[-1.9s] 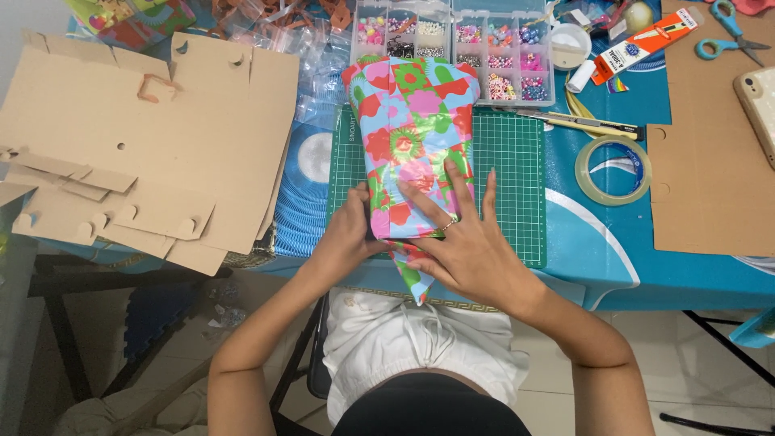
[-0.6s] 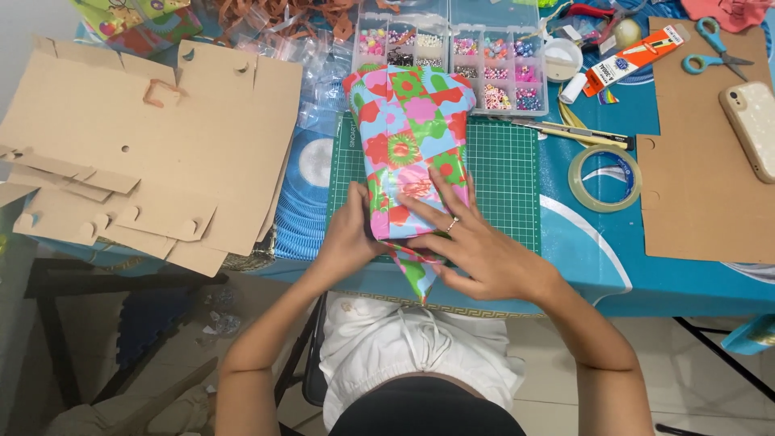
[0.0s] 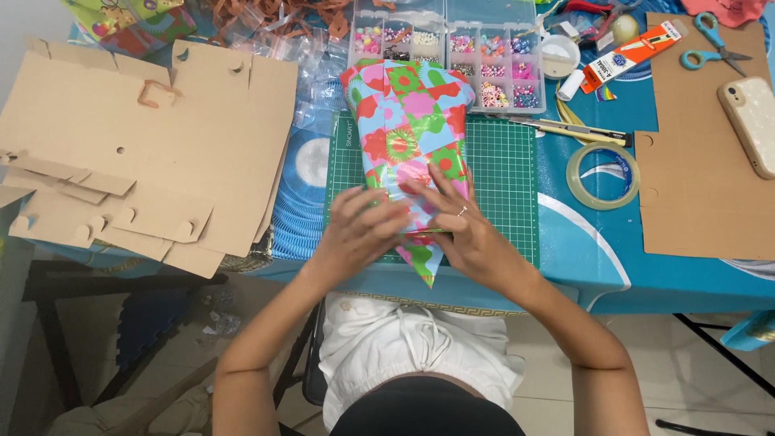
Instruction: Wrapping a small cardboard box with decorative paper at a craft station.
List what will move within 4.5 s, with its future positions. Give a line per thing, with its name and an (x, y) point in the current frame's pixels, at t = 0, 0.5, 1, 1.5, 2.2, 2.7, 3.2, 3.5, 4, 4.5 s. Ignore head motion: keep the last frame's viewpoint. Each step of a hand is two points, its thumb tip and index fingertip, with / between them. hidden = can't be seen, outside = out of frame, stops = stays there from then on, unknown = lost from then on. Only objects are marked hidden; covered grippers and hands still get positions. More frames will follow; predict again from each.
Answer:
left hand: (407, 243)/(405, 217) (412, 233)/(421, 221) (414, 224)/(419, 219) (417, 247)/(426, 218) (414, 227)/(424, 219) (430, 228)/(425, 224) (432, 228)/(425, 225) (433, 233)/(423, 228) (433, 231)/(421, 231) (425, 259)/(431, 259)
right hand: (418, 232)/(429, 227) (453, 248)/(430, 232) (442, 230)/(408, 230) (423, 230)/(422, 222) (423, 239)/(427, 231) (476, 224)/(464, 205) (457, 236)/(472, 219) (463, 232)/(470, 235) (451, 231)/(444, 212) (446, 233)/(443, 214)

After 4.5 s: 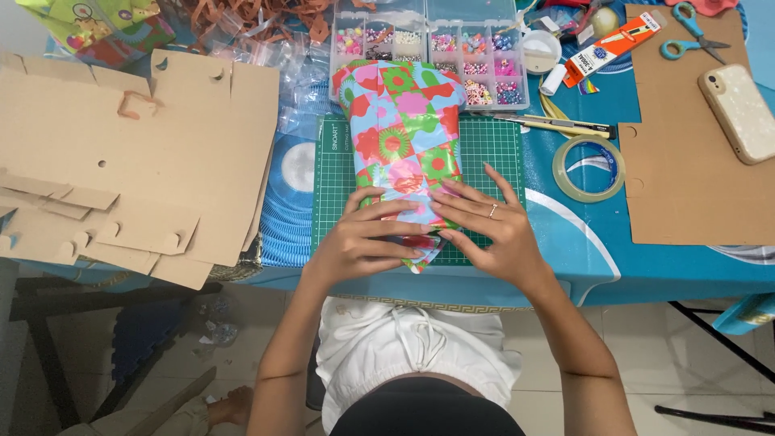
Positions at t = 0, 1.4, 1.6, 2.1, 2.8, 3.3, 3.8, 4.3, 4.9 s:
left hand: (415, 257)/(421, 258) (410, 255)/(417, 256) (410, 256)/(418, 256) (407, 242)/(415, 243) (411, 234)/(416, 236) (413, 230)/(418, 232) (414, 227)/(419, 228) (412, 226)/(417, 226) (400, 234)/(402, 207)
right hand: (436, 230)/(432, 211) (432, 225)/(426, 210) (427, 225)/(423, 210) (444, 217)/(433, 210) (451, 227)/(439, 219) (423, 244)/(423, 209) (414, 229)/(413, 202) (411, 220)/(410, 203) (412, 219)/(410, 204)

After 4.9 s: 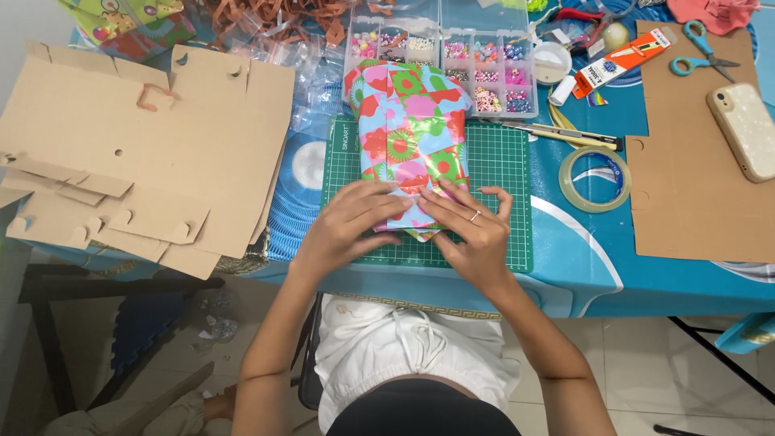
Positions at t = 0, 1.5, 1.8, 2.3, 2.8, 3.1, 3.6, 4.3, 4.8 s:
box wrapped in colorful floral paper: (412, 147) (408, 147) (410, 145) (411, 146) (407, 145) (411, 152) (404, 135) (427, 148) (431, 144)
left hand: (407, 235)/(411, 208) (413, 205)/(404, 220) (414, 203)/(400, 204) (414, 219)/(417, 207) (424, 225)/(413, 209) (426, 228)/(412, 215) (294, 198)/(334, 180) (337, 220)/(384, 192) (363, 225)/(381, 211)
right hand: (420, 221)/(419, 206) (412, 214)/(437, 190) (426, 240)/(411, 217) (459, 232)/(448, 225) (568, 207)/(579, 186) (512, 224)/(526, 188) (450, 234)/(450, 193) (366, 251)/(379, 207) (371, 226)/(377, 187)

